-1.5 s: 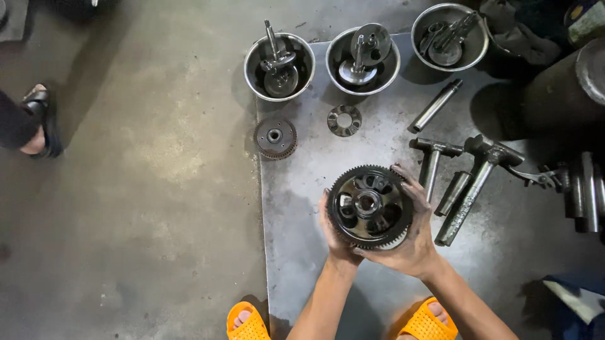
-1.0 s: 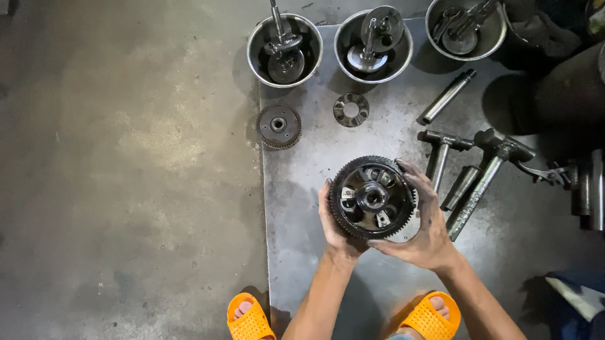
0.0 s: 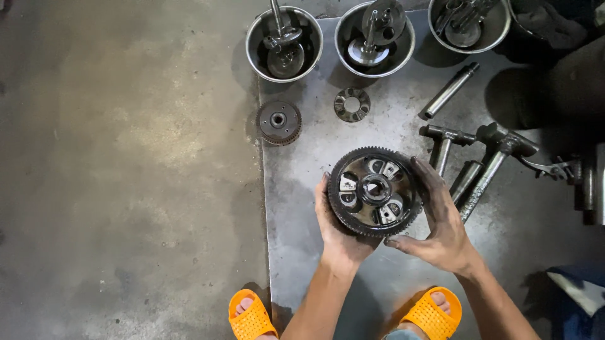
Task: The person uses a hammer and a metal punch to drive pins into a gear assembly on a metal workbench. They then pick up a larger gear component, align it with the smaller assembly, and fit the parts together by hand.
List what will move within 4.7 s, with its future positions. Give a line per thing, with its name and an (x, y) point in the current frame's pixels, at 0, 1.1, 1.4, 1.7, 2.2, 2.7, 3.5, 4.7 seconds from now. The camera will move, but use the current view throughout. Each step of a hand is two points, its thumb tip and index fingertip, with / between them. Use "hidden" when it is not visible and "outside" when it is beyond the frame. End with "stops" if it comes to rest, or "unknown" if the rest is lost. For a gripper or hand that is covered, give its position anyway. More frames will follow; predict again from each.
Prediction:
large dark spoked gear: (374, 191) (373, 199) (373, 203) (368, 201) (368, 197) (372, 195) (374, 198) (339, 189)
round shiny clutch assembly: (372, 195) (370, 202) (370, 206) (366, 204) (366, 203) (369, 202) (371, 208) (337, 193)
left hand: (326, 175)/(357, 169) (322, 184)/(354, 172) (321, 181)/(354, 169) (322, 183)/(355, 171) (322, 184)/(355, 170) (322, 185)/(357, 169) (319, 193)/(355, 173) (284, 196)/(317, 168)
right hand: (383, 248)/(415, 164) (383, 256)/(420, 169) (373, 264)/(411, 168) (367, 258)/(417, 170) (376, 253)/(423, 166) (382, 251)/(424, 165) (393, 251)/(417, 169) (364, 252)/(394, 176)

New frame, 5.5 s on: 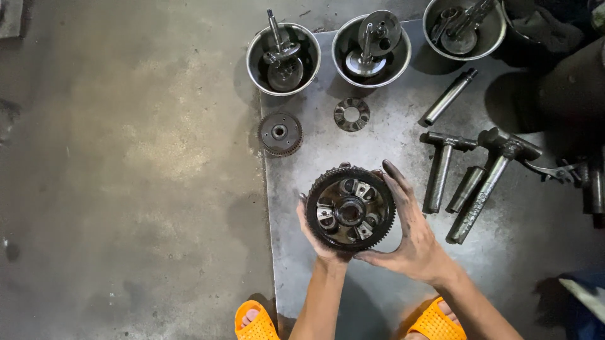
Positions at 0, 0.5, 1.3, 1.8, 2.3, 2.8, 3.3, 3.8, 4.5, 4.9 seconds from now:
large dark spoked gear: (350, 210) (346, 198) (364, 200) (437, 188) (488, 212) (474, 210) (434, 208) (431, 202) (432, 194) (363, 162)
round shiny clutch assembly: (348, 213) (344, 200) (341, 191) (332, 188) (336, 194) (337, 192) (333, 191) (328, 191) (301, 176) (295, 180)
left hand: (297, 210)/(322, 191) (300, 198)/(326, 180) (327, 180)/(352, 169) (299, 182)/(320, 163) (303, 182)/(330, 163) (295, 176)/(326, 166) (291, 182)/(312, 172) (289, 181)/(311, 168) (267, 169)/(288, 151) (256, 178)/(275, 158)
right hand: (355, 257)/(379, 176) (352, 249)/(386, 160) (362, 230)/(360, 151) (422, 222)/(423, 142) (542, 216)/(448, 173) (543, 217)/(447, 178) (432, 237)/(436, 191) (400, 240)/(443, 174) (449, 186)/(426, 181) (365, 132)/(352, 159)

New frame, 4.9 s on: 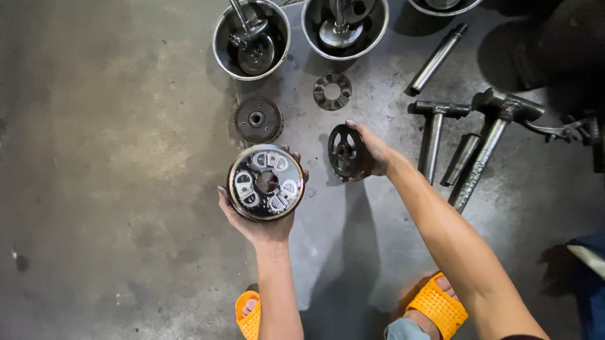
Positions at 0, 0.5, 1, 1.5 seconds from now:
round shiny clutch assembly: (267, 182) (281, 182) (282, 181) (304, 179)
left hand: (221, 186)/(243, 160) (237, 180)/(264, 158) (238, 176)/(267, 159) (258, 173)/(287, 159)
right hand: (348, 117)/(340, 146) (360, 110)/(378, 126) (388, 127)/(400, 128) (377, 198)/(376, 199)

